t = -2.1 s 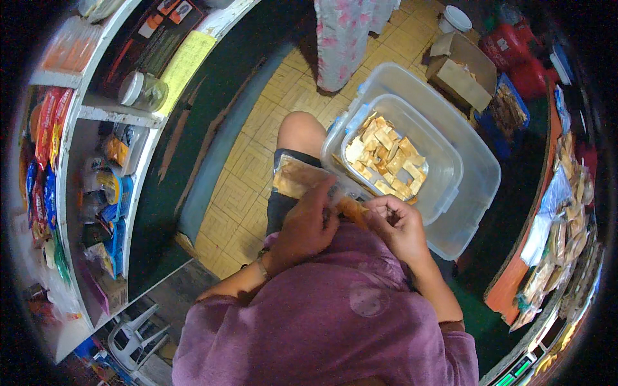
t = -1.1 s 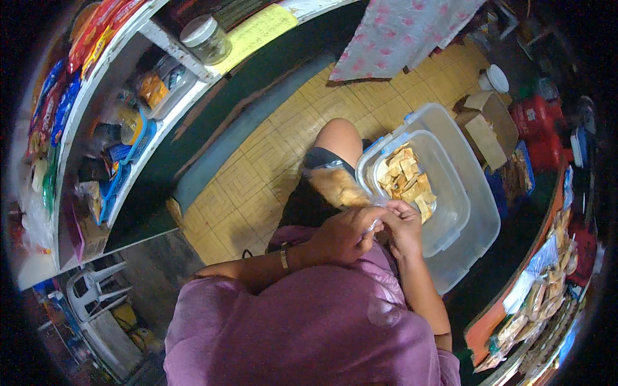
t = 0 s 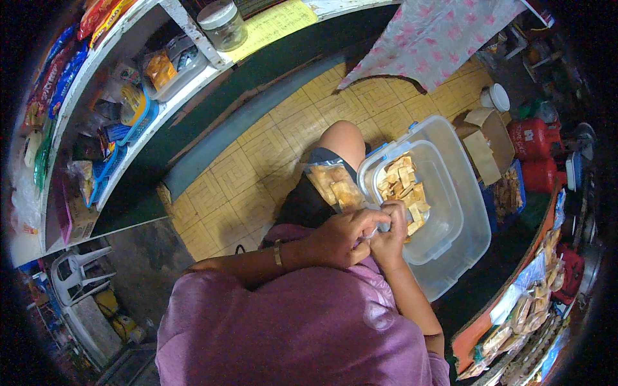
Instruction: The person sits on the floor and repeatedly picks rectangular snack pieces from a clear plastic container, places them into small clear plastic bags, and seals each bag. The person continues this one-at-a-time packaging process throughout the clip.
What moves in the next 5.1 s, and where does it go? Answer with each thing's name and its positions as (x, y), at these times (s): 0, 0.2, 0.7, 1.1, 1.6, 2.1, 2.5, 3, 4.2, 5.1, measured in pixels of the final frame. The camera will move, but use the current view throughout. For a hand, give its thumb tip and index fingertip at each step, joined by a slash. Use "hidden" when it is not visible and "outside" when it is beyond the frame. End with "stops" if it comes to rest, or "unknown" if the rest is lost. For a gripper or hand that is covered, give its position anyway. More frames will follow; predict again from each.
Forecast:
clear plastic bag filled with snack pieces: (335, 187) (338, 190) (326, 192) (317, 189) (364, 168) (437, 126) (495, 191) (502, 197) (496, 225) (450, 248)
left hand: (366, 241)/(386, 217) (364, 249)/(387, 229) (363, 252)/(385, 240) (366, 251)/(385, 242) (361, 169)/(376, 166) (466, 96)/(476, 92) (524, 153)/(530, 151) (521, 162)/(524, 168) (481, 241)/(502, 210) (461, 246)/(465, 248)
right hand: (368, 220)/(377, 207) (360, 227)/(369, 189) (351, 244)/(338, 198) (347, 224)/(334, 200) (396, 175)/(398, 168) (449, 155)/(458, 134) (523, 195)/(525, 181) (509, 198)/(516, 188) (534, 215)/(529, 216) (561, 266)/(565, 242)

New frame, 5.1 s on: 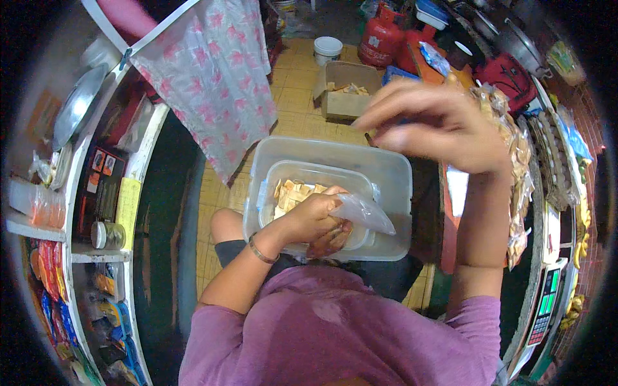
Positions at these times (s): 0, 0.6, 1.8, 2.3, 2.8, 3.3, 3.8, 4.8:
clear plastic bag filled with snack pieces: (335, 230) (335, 232) (337, 213) (346, 215) (326, 249) (327, 222) (329, 223) (316, 214)
left hand: (342, 219)/(351, 214) (341, 230)/(350, 227) (333, 208)/(339, 198) (356, 226)/(359, 209) (349, 228)/(355, 231) (330, 228)/(336, 214) (310, 242)/(317, 232) (303, 223)/(300, 218)
right hand: (394, 146)/(367, 124) (387, 152)/(377, 136) (367, 171)/(356, 158) (347, 210)/(342, 201) (366, 257)/(336, 228) (374, 224)/(381, 216) (373, 215)/(375, 213) (336, 194)/(332, 209)

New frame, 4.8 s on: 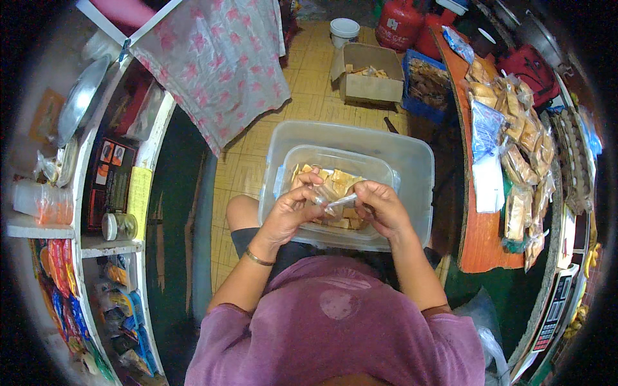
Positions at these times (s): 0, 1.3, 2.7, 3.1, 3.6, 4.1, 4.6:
clear plastic bag filled with snack pieces: (336, 205) (361, 221) (345, 229) (340, 223) (338, 229) (340, 233) (331, 226)
left hand: (323, 213)/(319, 208) (356, 224)/(355, 212) (346, 217)/(352, 203) (338, 216)/(334, 206) (328, 214)/(321, 198) (328, 209)/(315, 183) (329, 204)/(330, 167)
right hand: (358, 184)/(353, 199) (363, 217)/(368, 202) (355, 219)/(361, 214) (361, 205)/(359, 194) (357, 211)/(342, 199) (352, 216)/(333, 197) (343, 222)/(328, 188)

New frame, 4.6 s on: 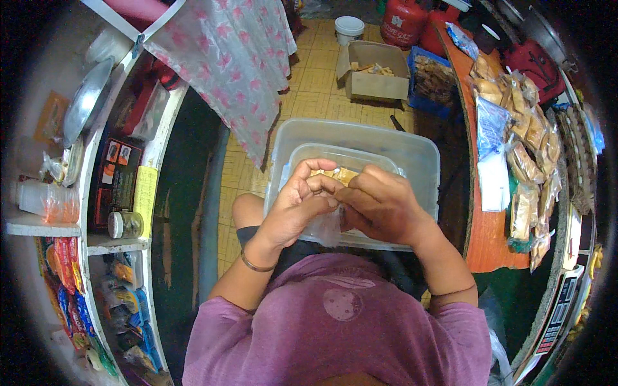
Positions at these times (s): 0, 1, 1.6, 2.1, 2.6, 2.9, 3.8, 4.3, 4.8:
clear plastic bag filled with snack pieces: (334, 224) (343, 220) (345, 237) (352, 236) (352, 230) (357, 229) (363, 220) (367, 215) (355, 184)
left hand: (332, 202)/(333, 165) (342, 200)/(352, 194) (344, 220)/(352, 213) (346, 230)/(354, 216) (350, 222)/(357, 215) (357, 229)/(362, 217) (360, 229)/(372, 197) (349, 216)/(363, 176) (338, 180)/(344, 174)
right hand: (346, 220)/(330, 186) (358, 215)/(361, 203) (358, 216)/(361, 204) (364, 230)/(358, 213) (366, 214)/(362, 197) (368, 220)/(362, 209) (372, 211)/(367, 194) (395, 172)/(389, 165) (355, 209)/(360, 181)

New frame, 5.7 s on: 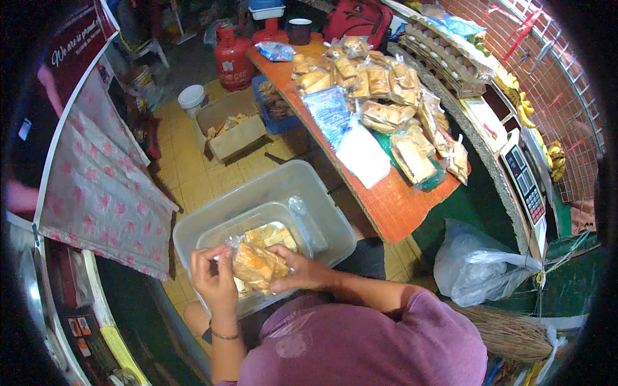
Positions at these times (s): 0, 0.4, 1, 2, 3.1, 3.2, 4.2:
clear plastic bag filled with snack pieces: (259, 265) (260, 249) (316, 55) (313, 47) stops
empty clear plastic bag: hidden hidden hidden hidden (406, 187) (407, 188) (352, 199)
left hand: (225, 252)/(221, 252) (199, 251)/(193, 231) (201, 276)/(198, 266) (199, 276)/(183, 272) (366, 176)/(371, 162) (369, 175)/(375, 161) (257, 255)/(262, 252)
right hand: (270, 286)/(263, 261) (287, 266)/(282, 245) (325, 46)/(336, 41) (389, 170)/(390, 162) (436, 202)/(436, 203) (439, 200)/(439, 201) (383, 173)/(383, 163)

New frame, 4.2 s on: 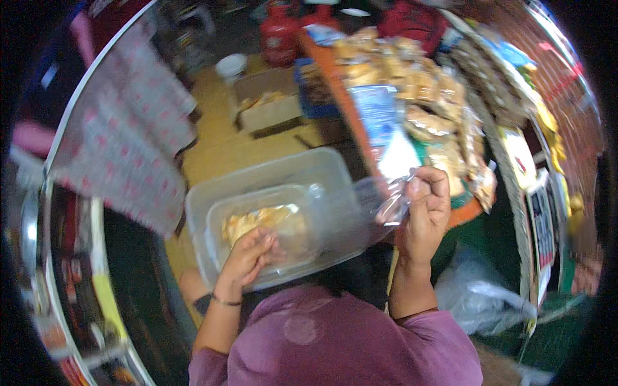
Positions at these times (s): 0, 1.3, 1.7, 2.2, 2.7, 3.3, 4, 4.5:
empty clear plastic bag: (380, 200) (252, 232) (258, 227) (266, 231) (269, 228) (258, 218) (296, 194) (309, 180)
left hand: (270, 235)/(275, 233) (243, 221)/(247, 214) (246, 226)/(239, 216) (264, 235)/(254, 224) (267, 235)/(259, 222) (257, 213)/(243, 201) (283, 198)/(273, 182) (283, 201)/(266, 194)
right hand: (417, 182)/(418, 172) (253, 232)/(255, 233) (276, 220)/(275, 219) (273, 226)/(270, 214) (273, 216)/(277, 200) (278, 223)/(277, 210) (311, 210)/(316, 192) (324, 191)/(329, 172)

